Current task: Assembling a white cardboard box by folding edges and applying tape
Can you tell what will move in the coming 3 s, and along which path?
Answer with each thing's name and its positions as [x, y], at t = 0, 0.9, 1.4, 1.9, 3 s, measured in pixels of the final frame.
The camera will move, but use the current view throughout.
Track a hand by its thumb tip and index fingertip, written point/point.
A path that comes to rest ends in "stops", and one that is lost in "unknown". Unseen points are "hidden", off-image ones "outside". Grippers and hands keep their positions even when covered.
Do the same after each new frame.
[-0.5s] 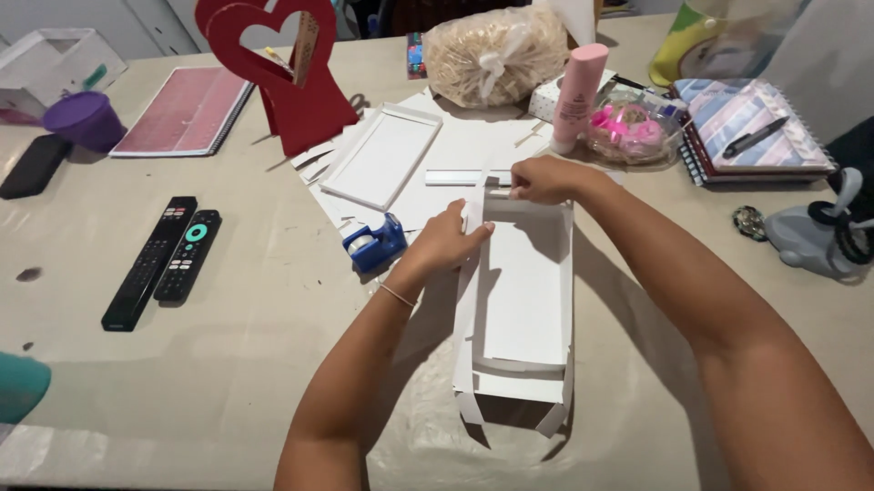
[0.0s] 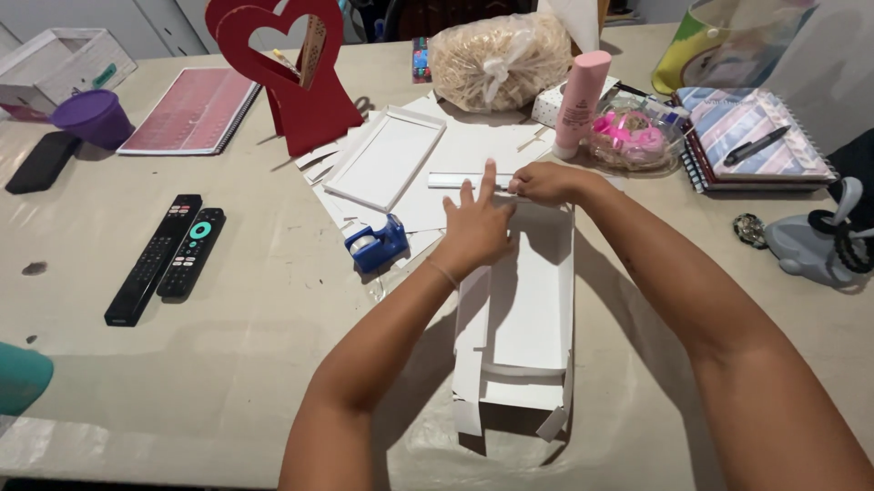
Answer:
white cardboard box: [519, 307] [514, 308] [501, 315] [517, 318] [511, 311]
left hand: [512, 241]/[513, 208] [529, 252]/[517, 195] [504, 267]/[502, 217] [496, 196]/[496, 188] [492, 194]/[492, 187]
right hand: [507, 183]/[510, 195] [515, 192]/[512, 199] [514, 222]/[512, 209] [517, 216]/[519, 205] [548, 227]/[522, 202]

